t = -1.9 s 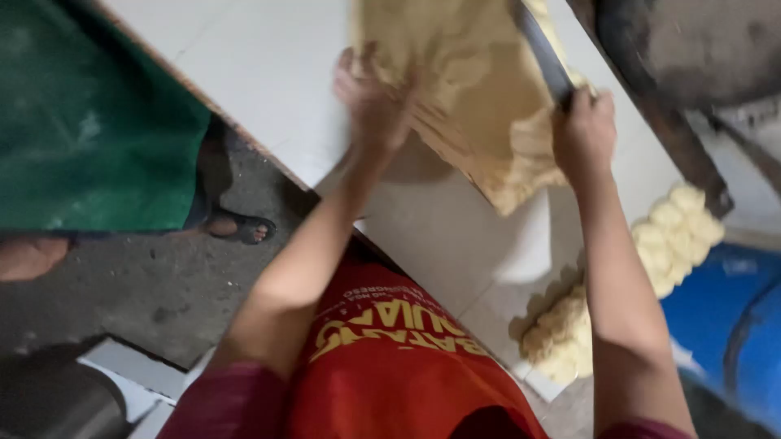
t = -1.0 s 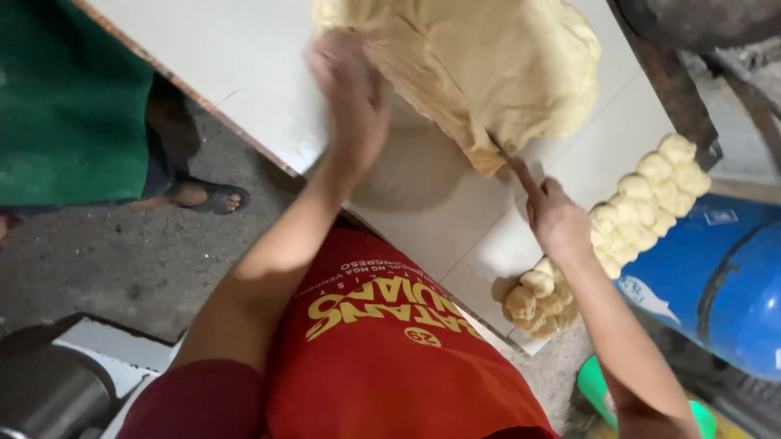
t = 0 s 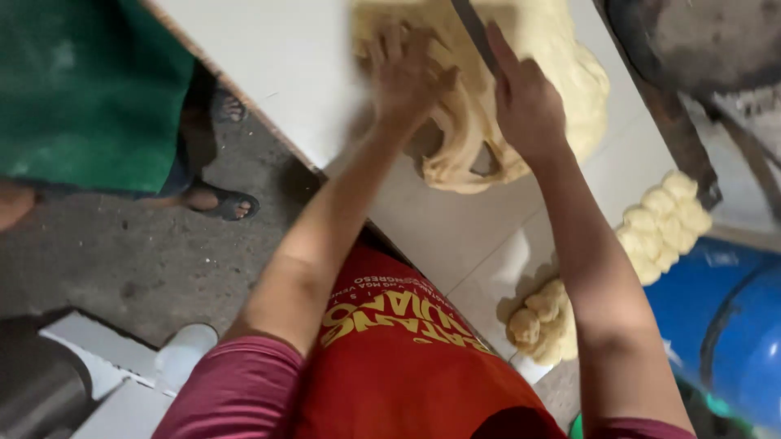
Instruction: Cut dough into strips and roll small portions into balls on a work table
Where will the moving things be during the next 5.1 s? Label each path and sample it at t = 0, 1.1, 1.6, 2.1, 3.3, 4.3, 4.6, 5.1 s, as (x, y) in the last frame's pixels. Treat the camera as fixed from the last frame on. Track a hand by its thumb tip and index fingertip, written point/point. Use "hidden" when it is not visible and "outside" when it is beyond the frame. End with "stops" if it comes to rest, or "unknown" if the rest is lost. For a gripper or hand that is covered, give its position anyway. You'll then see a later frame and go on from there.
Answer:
knife with wooden handle: (481, 39) (397, 24) (549, 192) (515, 189) outside hidden hidden hidden
long dough strip: (449, 122) (415, 116) (358, 107) (409, 118) (395, 100) (383, 71) (378, 93) (361, 99)
left hand: (457, 70)/(432, 38) (368, 62)/(352, 47) (261, 70)/(240, 51) (376, 96)/(373, 52) (343, 89)/(360, 32) (325, 5)/outside (371, 76)/(383, 32) (331, 92)/(360, 54)
right hand: (501, 74)/(495, 27) (442, 65)/(409, 21) (584, 251)/(582, 251) (536, 233)/(537, 205) outside unknown

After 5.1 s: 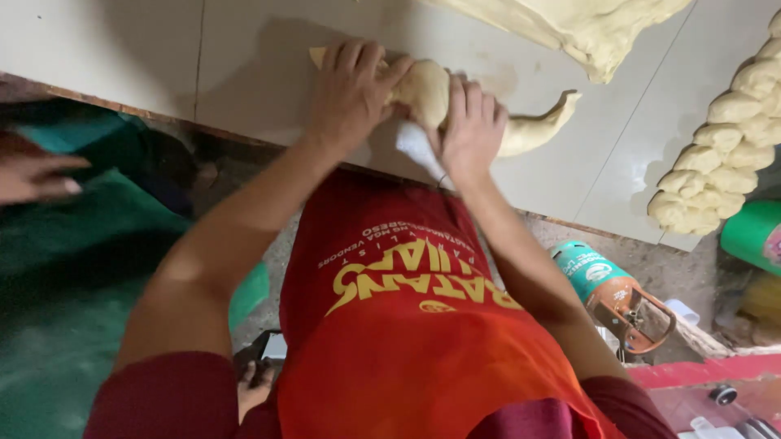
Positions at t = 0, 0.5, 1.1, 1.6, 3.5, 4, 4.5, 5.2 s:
long dough strip: (430, 98) (393, 121) (376, 36) (415, 119) outside (473, 26) (434, 44) (442, 72)
left hand: (392, 104)/(406, 53) (304, 86)/(296, 72) unknown
right hand: (416, 111)/(454, 75) (459, 119)/(487, 71) outside (485, 188)/(509, 145) unknown

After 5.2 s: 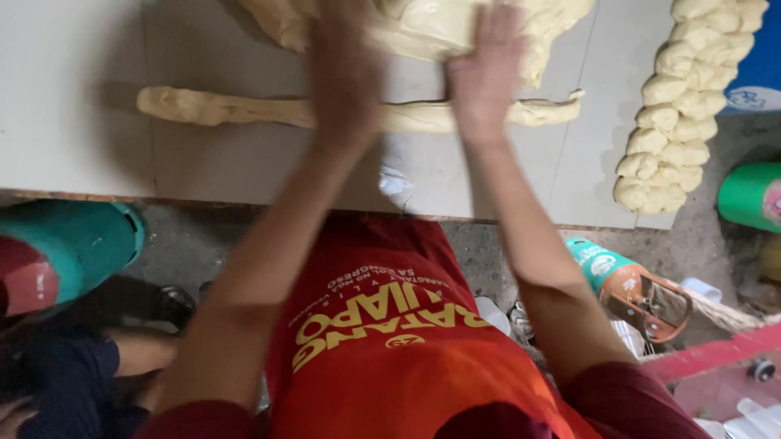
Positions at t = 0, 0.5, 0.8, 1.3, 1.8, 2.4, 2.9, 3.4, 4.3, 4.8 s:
long dough strip: (366, 115) (361, 91) (358, 150) (371, 144) (357, 118) (426, 127) (387, 130) (395, 130) (431, 126) (421, 127)
left hand: (365, 37)/outside (313, 39)/(263, 4) (243, 157)/(225, 121) (203, 123)/(164, 91) (450, 139)/(446, 83) (538, 163)/(541, 112) (236, 86)/(189, 69) (245, 106)/(203, 105) (596, 125)/(578, 139) (606, 92)/(590, 142)
right hand: (457, 61)/(484, 7) (463, 36)/outside (437, 173)/(450, 150) (326, 105)/(332, 46) (500, 182)/(522, 141) (612, 138)/(617, 119) (465, 157)/(499, 95) (534, 106)/(578, 48) (647, 119)/(636, 101) (567, 141)/(589, 98)

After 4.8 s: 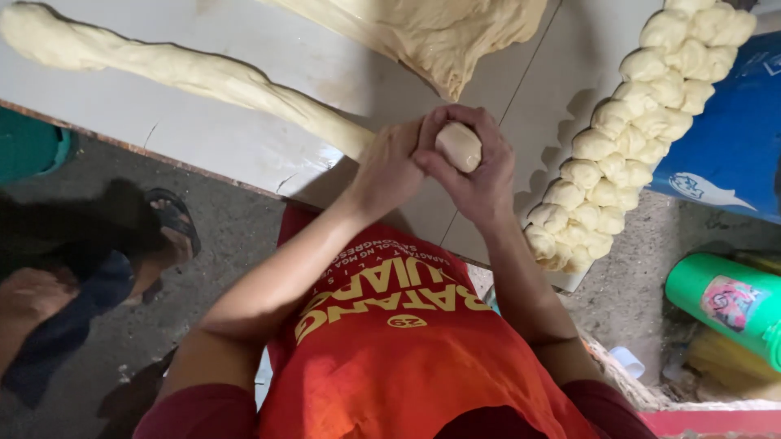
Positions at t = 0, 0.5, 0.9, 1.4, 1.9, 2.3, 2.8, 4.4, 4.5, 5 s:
long dough strip: (220, 80) (227, 72) (249, 67) (264, 61) (225, 70) (234, 120) (243, 118) (326, 127) (324, 129) (308, 111)
small dough ball: (458, 146) (496, 129) (489, 117) outside hidden hidden hidden hidden hidden hidden
small dough ball: hidden hidden hidden hidden hidden (540, 179) (506, 120) hidden hidden hidden
small dough ball: hidden hidden hidden hidden hidden hidden hidden (549, 109) (537, 111) (626, 42)
left hand: (455, 108)/(446, 165) (447, 164)/(450, 155) (477, 125)/(480, 77) (410, 133)/(394, 65) (408, 107)/(399, 136) (479, 174)/(475, 173) (476, 142)/(485, 85) (497, 197)/(465, 228) (483, 156)/(466, 178) (434, 148)/(439, 84)
right hand: (409, 154)/(443, 112) (471, 113)/(481, 120) (461, 128)/(481, 93) outside (386, 166)/(411, 89) (512, 156)/(531, 154) (479, 116)/(500, 87) (542, 96)/(581, 65) (543, 100)/(558, 75) (614, 49)/(636, 48)

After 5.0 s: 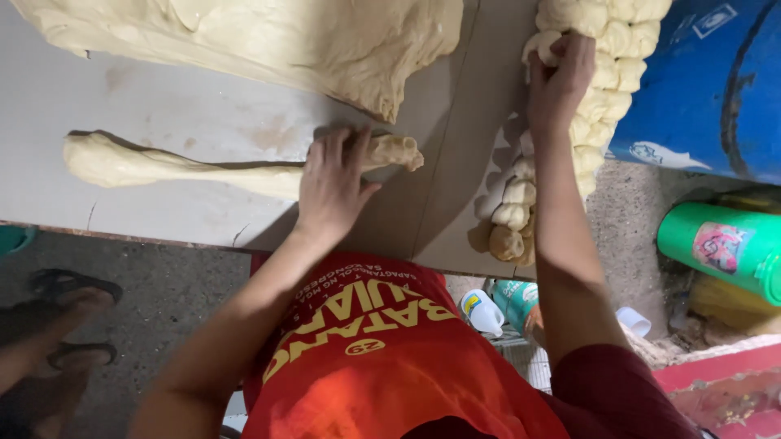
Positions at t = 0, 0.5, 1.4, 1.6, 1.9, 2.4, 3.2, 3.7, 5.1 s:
long dough strip: (244, 176) (241, 175) (213, 198) (234, 222) (228, 194) (223, 189) (315, 200) (304, 200) (333, 204)
small dough ball: hidden hidden (405, 194) (465, 122) (491, 147) hidden hidden hidden hidden
small dough ball: hidden hidden hidden hidden hidden hidden (453, 194) (443, 126) (522, 98)
left hand: (380, 183)/(369, 125) (371, 170)/(363, 134) (384, 226)/(379, 214) (392, 226)/(389, 243) (363, 188)/(383, 175) (349, 172)/(324, 138) (417, 214)/(433, 193) (415, 173)/(399, 143) (416, 179)/(415, 170)
right hand: (537, 57)/(555, 55) (541, 31)/outside (383, 186)/(400, 180) (422, 122)/(470, 96) (488, 134)/(505, 120) (508, 34)/(518, 16) (429, 197)/(448, 195) (413, 145)/(439, 107) (398, 160)/(414, 130)

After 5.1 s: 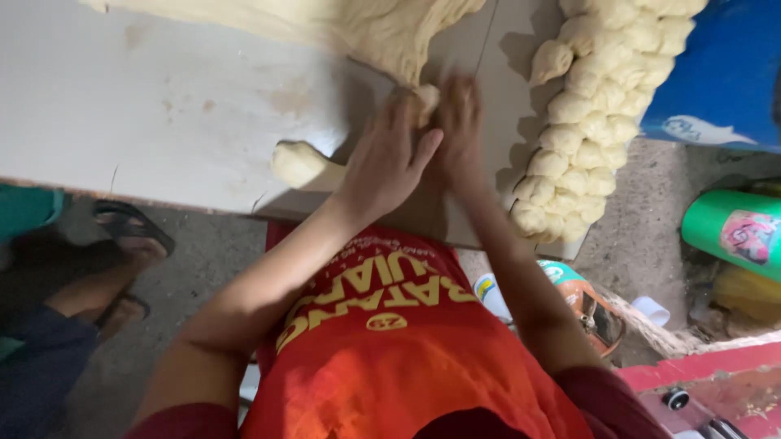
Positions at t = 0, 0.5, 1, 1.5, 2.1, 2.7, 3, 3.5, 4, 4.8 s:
long dough strip: (351, 165) (347, 140) (330, 167) (326, 170) (354, 145) (446, 111) (446, 111) (446, 111) (446, 111) (371, 210)
small dough ball: (458, 110) (550, 93) (550, 93) (550, 93) (550, 93) (550, 93) (550, 93) (550, 93) hidden hidden
small dough ball: hidden hidden (400, 143) (396, 165) (444, 142) (559, 127) (592, 102) (561, 113) hidden hidden
small dough ball: hidden hidden hidden hidden hidden (505, 32) outside (617, 5) hidden hidden
left hand: (440, 134)/(438, 125) (391, 133)/(388, 110) (388, 150)/(385, 142) (376, 131)/(393, 174) (442, 108)/(407, 49) (542, 44)/(537, 8) outside outside (602, 71)/(590, 32) (386, 177)/(392, 210)
right hand: (419, 122)/(437, 88) (429, 126)/(430, 96) (370, 150)/(389, 126) (369, 169)/(393, 137) (426, 154)/(424, 131) (540, 136)/(561, 132) (581, 128)/(591, 127) (543, 125)/(564, 123) (549, 128)/(567, 123) (384, 227)/(389, 159)

